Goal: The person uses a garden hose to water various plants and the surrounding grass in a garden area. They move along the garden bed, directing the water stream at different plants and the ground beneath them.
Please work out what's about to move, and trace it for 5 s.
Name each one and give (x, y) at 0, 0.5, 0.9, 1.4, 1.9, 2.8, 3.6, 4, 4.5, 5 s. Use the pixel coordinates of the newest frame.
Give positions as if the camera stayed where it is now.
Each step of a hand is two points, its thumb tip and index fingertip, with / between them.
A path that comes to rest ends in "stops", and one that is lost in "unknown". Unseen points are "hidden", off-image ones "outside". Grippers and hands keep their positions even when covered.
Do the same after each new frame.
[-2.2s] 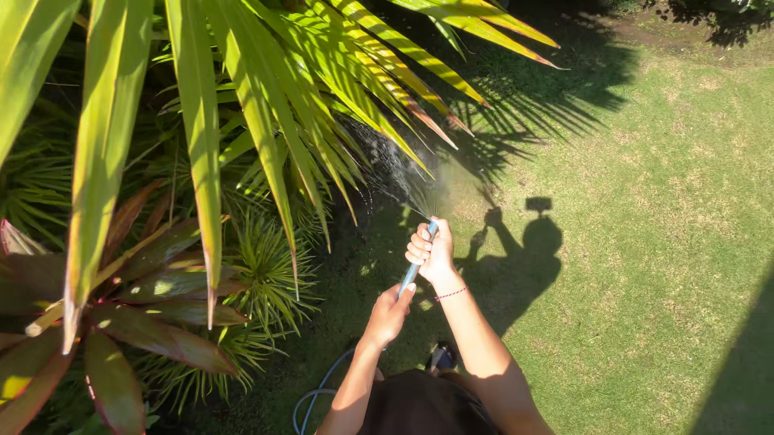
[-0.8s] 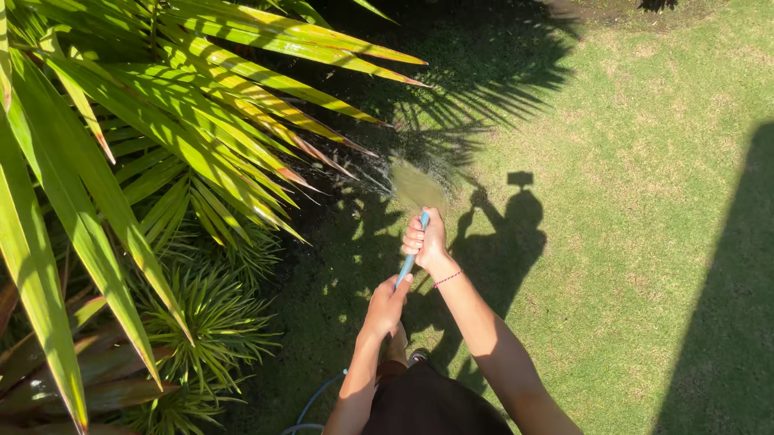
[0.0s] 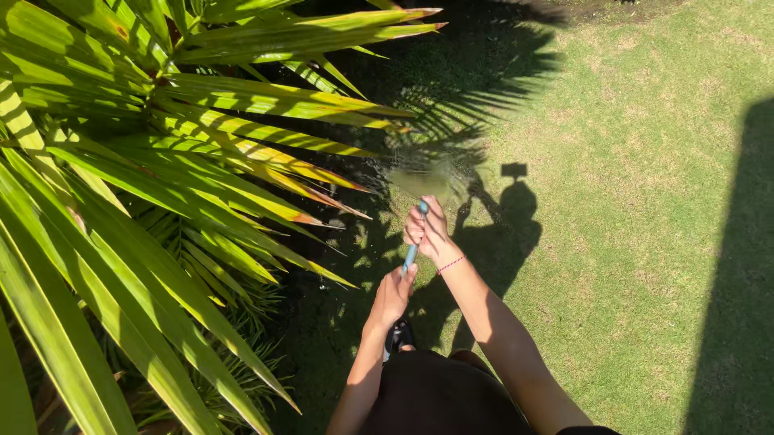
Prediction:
blue garden hose: (411, 255) (411, 253) (415, 255) (400, 282) (378, 304) (350, 362) (357, 377) (391, 350) (456, 299) (508, 254)
left hand: (412, 265)/(406, 288) (414, 262)/(411, 285) (420, 265)/(424, 286) (409, 292)/(418, 311) (388, 310)/(401, 322) (359, 368)/(376, 378) (366, 384)/(382, 398) (400, 359)/(410, 377) (465, 311)/(468, 330) (515, 267)/(515, 286)
right hand: (424, 193)/(425, 220) (420, 195)/(421, 217) (411, 195)/(418, 214) (374, 227)/(387, 244) (341, 249)/(360, 266) (307, 310)/(326, 325) (314, 327)/(335, 341) (364, 290)/(379, 309) (439, 237)/(452, 258) (502, 191)/(510, 214)

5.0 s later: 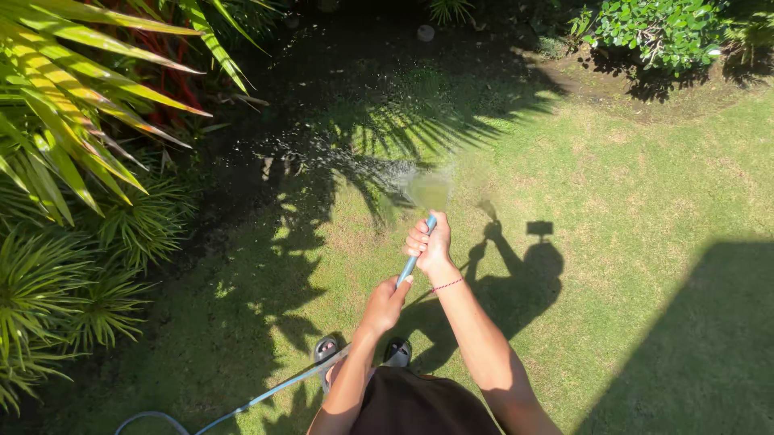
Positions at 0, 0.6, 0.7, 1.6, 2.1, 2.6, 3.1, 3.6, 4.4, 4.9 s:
blue garden hose: (410, 266) (433, 247) (431, 241) (422, 168) (439, 158) (469, 153) (477, 157) (501, 146) (504, 96) (480, 76)
left hand: (408, 280)/(404, 298) (432, 260)/(424, 277) (431, 253)/(423, 271) (423, 177)/(417, 196) (440, 165)/(433, 186) (471, 161)/(463, 181) (480, 165)/(471, 185) (505, 153)/(498, 169) (508, 101)/(494, 120) (484, 79)/(474, 100)
right hand: (434, 209)/(429, 231) (462, 195)/(457, 216) (460, 189)/(455, 209) (435, 119)/(436, 137) (453, 110)/(454, 127) (490, 108)/(487, 125) (492, 109)/(493, 128) (514, 101)/(516, 117) (523, 60)/(519, 72) (487, 39)/(493, 52)

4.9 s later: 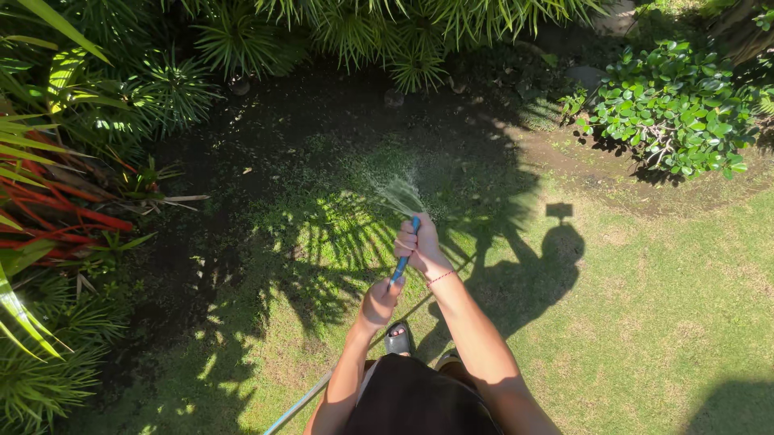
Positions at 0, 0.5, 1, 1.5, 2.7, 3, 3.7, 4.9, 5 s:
blue garden hose: (400, 266) (412, 242) (451, 206) (469, 183) (452, 166) (437, 149) (407, 111) (390, 85) (396, 83)
left hand: (402, 278)/(391, 298) (414, 253)/(407, 274) (455, 213)/(453, 231) (480, 186)/(478, 207) (461, 169)/(465, 188) (446, 152)/(450, 172) (416, 113)/(422, 133) (400, 82)/(412, 101) (408, 77)/(418, 94)
right hand: (413, 211)/(419, 231) (420, 192)/(423, 208) (456, 158)/(460, 172) (455, 139)/(464, 151) (427, 124)/(440, 134) (412, 107)/(425, 119) (379, 72)/(393, 81) (344, 61)/(362, 64) (348, 62)/(367, 64)

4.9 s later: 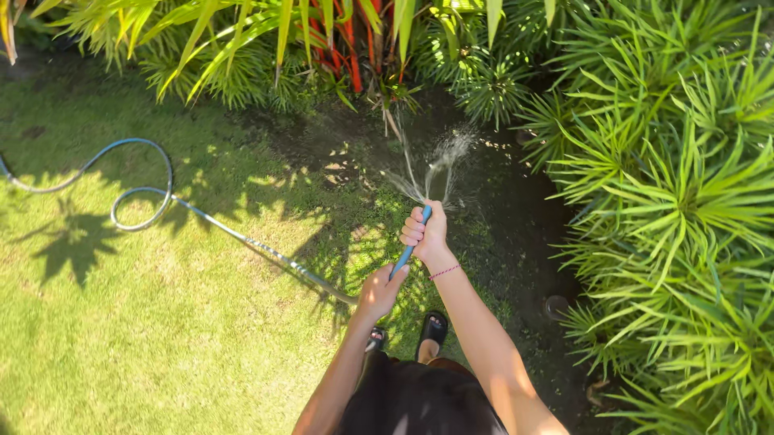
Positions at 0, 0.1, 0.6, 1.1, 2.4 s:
blue garden hose: (405, 256) (407, 262) (440, 315) (439, 350) (396, 358)
left hand: (407, 268)/(395, 285) (410, 276)/(401, 292) (447, 330)/(439, 349) (449, 363)/(446, 378) (403, 368)/(404, 384)
right hand: (427, 199)/(424, 220) (426, 203)/(425, 225) (437, 250)/(444, 273) (421, 282)/(433, 306) (381, 289)/(394, 316)

